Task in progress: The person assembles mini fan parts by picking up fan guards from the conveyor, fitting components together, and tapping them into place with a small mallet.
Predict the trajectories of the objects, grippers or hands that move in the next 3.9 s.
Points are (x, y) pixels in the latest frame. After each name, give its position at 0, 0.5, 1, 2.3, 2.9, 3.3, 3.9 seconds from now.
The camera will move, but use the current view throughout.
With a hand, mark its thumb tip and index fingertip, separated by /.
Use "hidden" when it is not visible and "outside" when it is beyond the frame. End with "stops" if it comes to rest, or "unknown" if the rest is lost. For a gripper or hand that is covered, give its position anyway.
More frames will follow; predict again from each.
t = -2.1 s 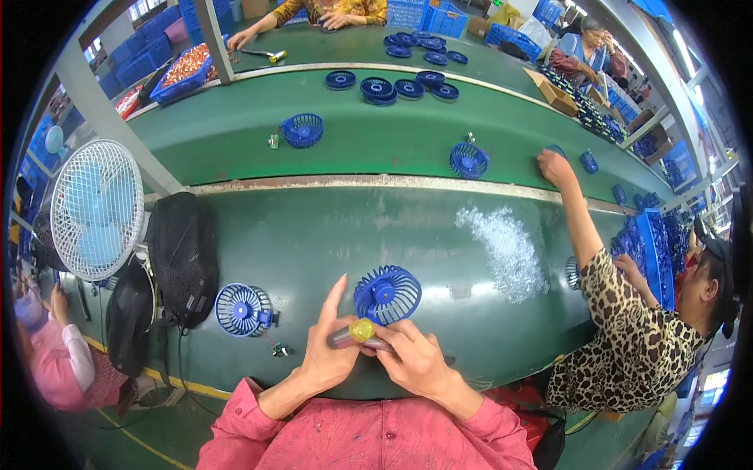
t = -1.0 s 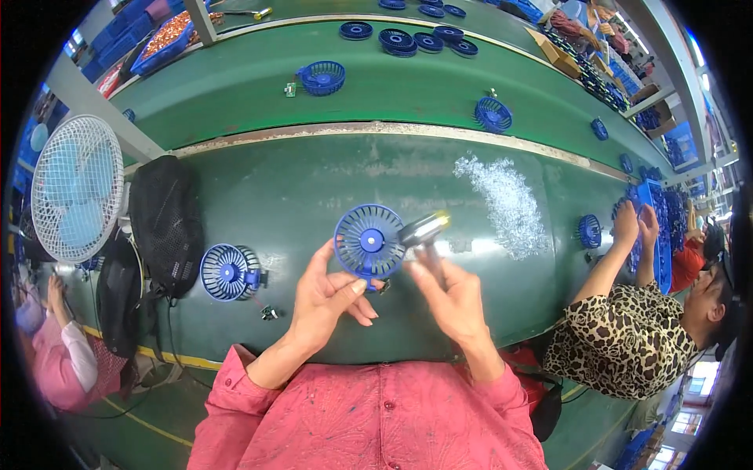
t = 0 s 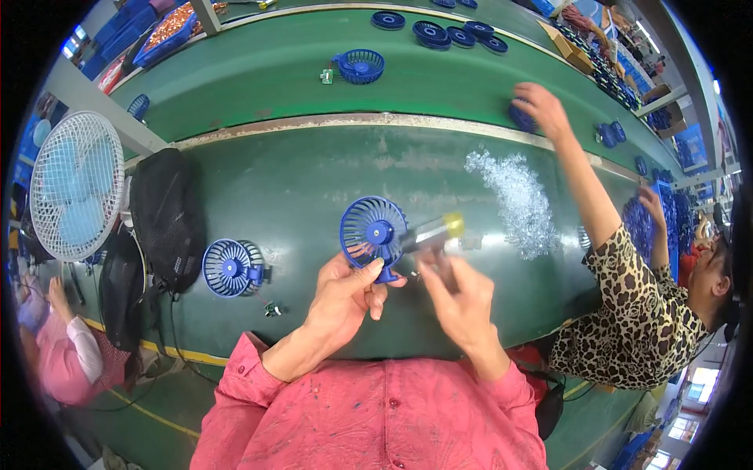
small mallet with yellow and black head: (438, 256) (392, 307) (448, 235) (514, 231) (465, 252) (443, 263) (446, 259)
blue fan guard with wired circuit board: (374, 233) (390, 253) (382, 265) (380, 274) (384, 286) (396, 295) (395, 296)
left hand: (378, 262)/(384, 255) (376, 264)/(382, 283) (403, 312)/(408, 282) (376, 305)/(381, 279) (384, 310)/(379, 255) (396, 322)/(398, 265) (399, 324)/(396, 263)
right hand: (422, 270)/(429, 260) (402, 306)/(389, 284) (423, 244)/(425, 250) (512, 240)/(516, 241) (451, 257)/(442, 261) (432, 260)/(423, 274) (432, 266)/(418, 276)

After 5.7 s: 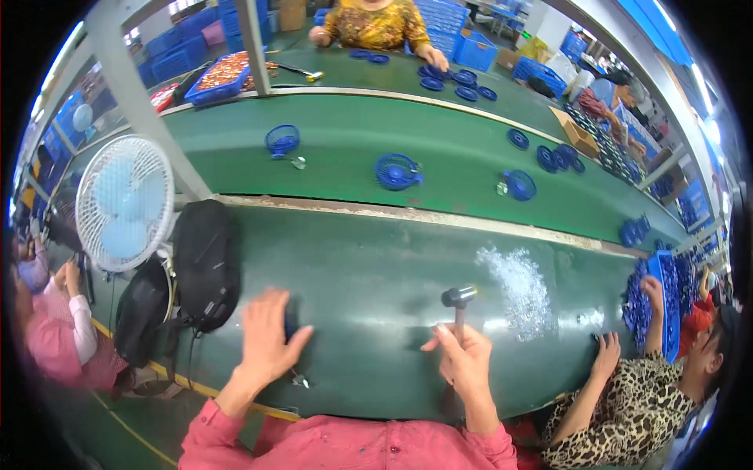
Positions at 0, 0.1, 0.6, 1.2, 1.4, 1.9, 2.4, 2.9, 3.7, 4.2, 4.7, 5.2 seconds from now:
small mallet with yellow and black head: (459, 327) (431, 334) (426, 338) (458, 314) (451, 313) (434, 309) (417, 341) (410, 347) (431, 345) (433, 327) (445, 342) (506, 321)
blue fan guard with wired circuit board: (286, 327) (321, 347) (385, 371) (409, 326) (403, 325) (386, 321) (380, 314) (384, 313) (387, 346) (387, 346) (387, 347) (386, 354)
left hand: (306, 332)/(283, 292) (348, 356)/(330, 306) (405, 392)/(398, 343) (387, 363)/(394, 347) (391, 355)/(404, 350) (390, 343)/(402, 345) (381, 335)/(395, 342) (387, 341)/(386, 327) (375, 349)/(384, 356) (390, 372)/(399, 354) (383, 373)/(390, 357) (373, 375)/(380, 349)
right hand: (443, 329)/(436, 333) (418, 336)/(412, 337) (414, 342)/(409, 346) (442, 321)/(433, 323) (437, 319)/(430, 320) (417, 319)/(415, 319) (399, 364)/(404, 346) (412, 361)/(418, 348) (414, 356)/(420, 349) (426, 336)/(440, 342) (449, 354)/(453, 346) (502, 329)/(508, 329)

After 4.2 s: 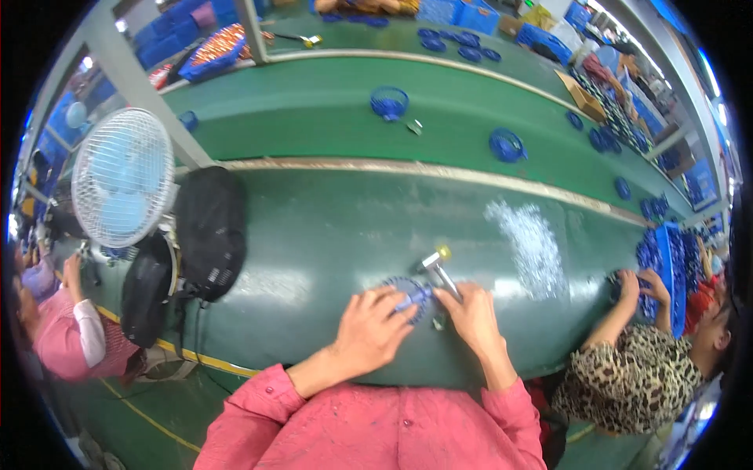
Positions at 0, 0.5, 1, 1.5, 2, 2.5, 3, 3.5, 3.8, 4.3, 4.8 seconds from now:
small mallet with yellow and black head: (447, 282) (460, 297) (519, 278) (506, 275) (527, 263) (514, 282) (498, 292) (461, 290) (459, 291) (459, 289) (456, 299)
blue fan guard with wired circuit board: (404, 300) (388, 304) (371, 306) (396, 306) (433, 291) (436, 292) (449, 306) (417, 327) (415, 326) (412, 322) (406, 318)
left hand: (406, 329)/(415, 309) (398, 330)/(405, 312) (389, 332)/(396, 303) (398, 333)/(401, 303) (413, 332)/(414, 300) (416, 331)/(405, 281) (424, 344)/(416, 291) (421, 351)/(417, 295) (424, 349)/(418, 294) (419, 341)/(406, 285) (417, 333)/(403, 281)
right hand: (441, 291)/(454, 298) (464, 310)/(468, 301) (516, 285)/(521, 286) (504, 289)/(505, 287) (523, 271)/(526, 273) (501, 279)/(521, 300) (486, 289)/(483, 299) (452, 290)/(442, 302) (452, 292)/(440, 305) (449, 295)/(437, 298) (437, 312)/(439, 312)

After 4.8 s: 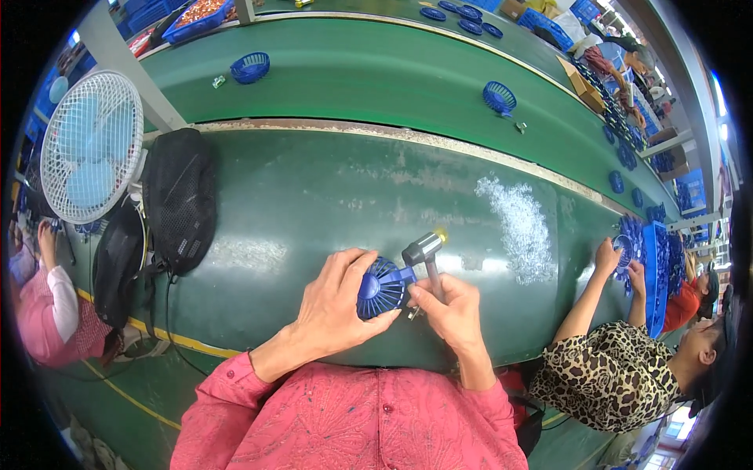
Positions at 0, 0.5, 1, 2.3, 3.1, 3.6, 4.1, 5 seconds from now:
small mallet with yellow and black head: (433, 276) (449, 268) (522, 303) (477, 250) (530, 286) (508, 255) (495, 237) (489, 225)
blue fan guard with wired circuit board: (379, 289) (393, 288) (409, 71) stops
pile of small clear plastic pieces: (521, 226) (521, 226) (521, 226) (521, 226) (514, 229) (507, 220) (501, 210) (501, 210)
left hand: (389, 312)/(375, 254) (396, 291)/(375, 255) (367, 161)/(368, 133) (411, 364)/(440, 345) (512, 279)/(529, 245) (492, 247)/(504, 227) (472, 238)/(493, 224) (456, 270)/(481, 260)
right hand: (412, 289)/(413, 289) (428, 278)/(427, 277) (519, 275)/(492, 298) (457, 251)/(453, 255) (524, 289)/(528, 292) (503, 264)/(514, 270) (485, 249)/(496, 245) (481, 232)/(494, 236)

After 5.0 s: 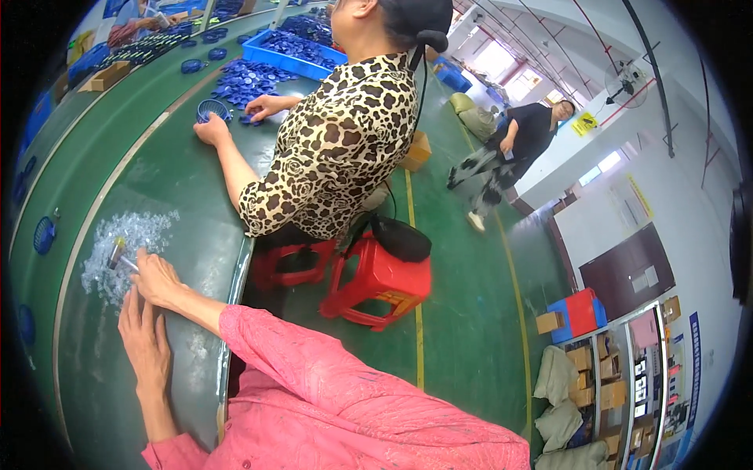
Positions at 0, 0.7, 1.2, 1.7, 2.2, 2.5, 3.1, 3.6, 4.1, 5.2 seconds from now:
small mallet with yellow and black head: (132, 266) (152, 254) (156, 251) (168, 241) (166, 243) (165, 243) (165, 243) (166, 247) (189, 278) (171, 274)
pile of small clear plastic pieces: (120, 250) (120, 250) (119, 250) (132, 249) (123, 260) (126, 259) (125, 258) (119, 266) (121, 306) (121, 306)
left hand: (154, 320)/(143, 294) (160, 315)/(145, 294) (148, 286)/(124, 259) (139, 261)/(121, 241) (138, 311)/(122, 288) (112, 292)/(89, 273) (123, 290)/(101, 267) (133, 304)/(118, 284) (170, 327)/(159, 319) (168, 341)/(157, 344)
right hand: (136, 277)/(144, 261) (145, 267)/(153, 270) (147, 258)/(151, 261) (154, 249)/(158, 253) (153, 251)/(158, 255) (152, 251)/(157, 256) (152, 252)/(156, 256) (154, 256)/(158, 261) (174, 278)/(176, 282) (159, 282)/(163, 283)

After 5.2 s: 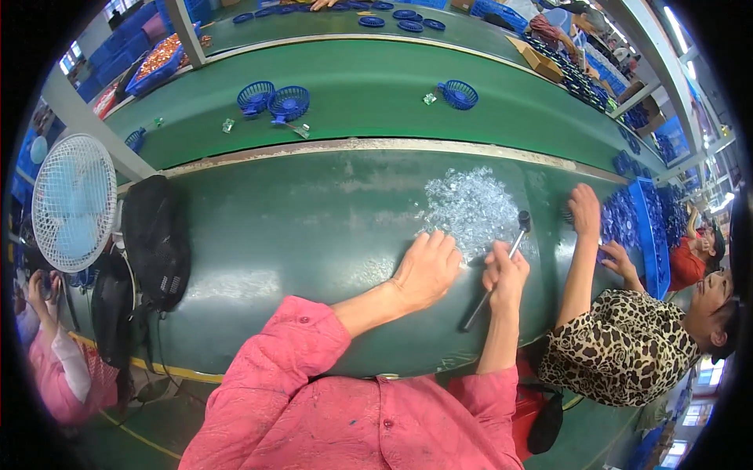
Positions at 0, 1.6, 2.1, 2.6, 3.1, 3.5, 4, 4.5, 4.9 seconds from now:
small mallet with yellow and black head: (511, 253) (481, 236) (486, 223) (499, 219) (500, 217) (495, 220) (494, 213) (415, 216) (341, 226)
blue fan guard with wired circuit board: (255, 96) (255, 96) (255, 96) (255, 96) (255, 96) (255, 96) (348, 99) (306, 218) (311, 243)
left hand: (455, 270)/(450, 261) (444, 261)/(445, 254) (440, 262)/(442, 252) (451, 263)/(456, 245) (446, 249)/(450, 229) (327, 124)/(318, 105) (339, 120)/(340, 112) (313, 273)/(308, 261) (299, 296)/(292, 281)
right hand: (499, 242)/(497, 245) (475, 244)/(478, 245) (476, 230)/(480, 231) (486, 227)/(491, 226) (485, 226)/(492, 233) (479, 225)/(483, 234) (482, 217)/(490, 230) (400, 224)/(404, 229) (336, 238)/(348, 242)

